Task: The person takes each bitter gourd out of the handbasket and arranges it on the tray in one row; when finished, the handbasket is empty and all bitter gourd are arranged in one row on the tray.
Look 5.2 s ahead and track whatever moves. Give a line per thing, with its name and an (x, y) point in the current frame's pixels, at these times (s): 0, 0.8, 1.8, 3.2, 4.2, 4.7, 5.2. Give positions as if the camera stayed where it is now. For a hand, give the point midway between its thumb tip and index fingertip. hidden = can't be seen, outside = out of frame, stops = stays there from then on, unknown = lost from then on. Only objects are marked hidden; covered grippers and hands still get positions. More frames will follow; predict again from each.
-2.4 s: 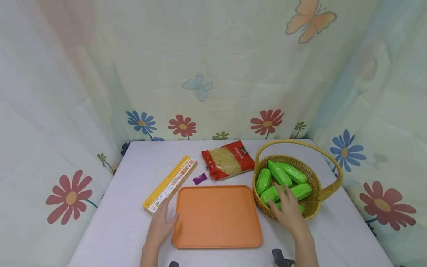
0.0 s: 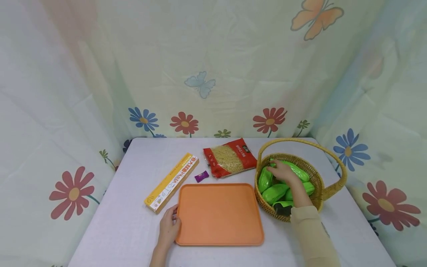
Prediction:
green bitter gourd: (265, 179) (265, 181) (265, 181) (265, 173) (229, 189) (214, 204) (201, 213)
right hand: (277, 164) (278, 169) (278, 172) (279, 163) (242, 179) (225, 193) (212, 202)

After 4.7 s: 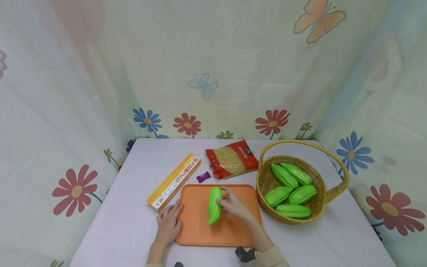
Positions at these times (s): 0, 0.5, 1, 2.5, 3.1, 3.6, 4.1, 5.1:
green bitter gourd: (215, 205) (202, 213) (191, 215) (187, 217) stops
right hand: (227, 193) (213, 202) (203, 204) (213, 194) (237, 175) (263, 167) (289, 163) (289, 172)

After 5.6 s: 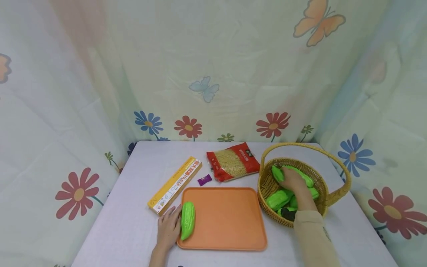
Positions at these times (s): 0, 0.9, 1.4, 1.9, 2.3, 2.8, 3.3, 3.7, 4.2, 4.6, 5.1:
green bitter gourd: (280, 177) (283, 167) (277, 173) (254, 183) (235, 195) (214, 210) (205, 219) stops
right hand: (289, 174) (292, 163) (289, 167) (266, 177) (245, 187) (223, 201) (213, 209) (213, 211) (218, 207) (231, 198) (263, 187)

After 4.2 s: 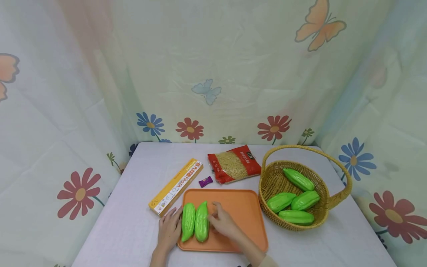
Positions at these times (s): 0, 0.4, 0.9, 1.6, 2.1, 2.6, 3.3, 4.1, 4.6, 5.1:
green bitter gourd: (299, 179) (299, 179) (299, 179) (299, 179) (297, 179) (294, 177) (292, 177) (284, 171) (269, 179) (256, 188)
right hand: (219, 209) (232, 199) (264, 189) (293, 167) (300, 171) (304, 175) (304, 177) (294, 166) (281, 174) (268, 183)

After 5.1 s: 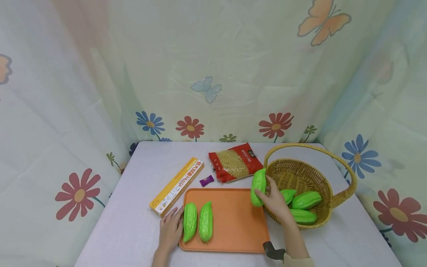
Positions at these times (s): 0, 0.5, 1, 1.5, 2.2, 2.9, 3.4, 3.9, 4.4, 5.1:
green bitter gourd: (258, 188) (239, 206) (224, 217) (219, 220) stops
green bitter gourd: (286, 197) (286, 197) (286, 197) (286, 197) (286, 197) (286, 197) (286, 197) (279, 201) (278, 197) (273, 193)
right hand: (270, 182) (248, 200) (233, 211) (230, 214) (236, 213) (268, 190) (290, 184) (295, 185) (289, 185) (281, 185)

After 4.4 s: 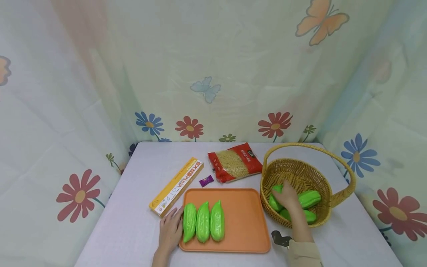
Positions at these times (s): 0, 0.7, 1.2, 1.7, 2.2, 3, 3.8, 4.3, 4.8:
green bitter gourd: (276, 197) (271, 194) (273, 189) (267, 189) (251, 196) (235, 214) (230, 219) stops
right hand: (288, 185) (280, 185) (284, 178) (279, 178) (262, 187) (244, 203) (240, 209) (240, 210) (245, 207)

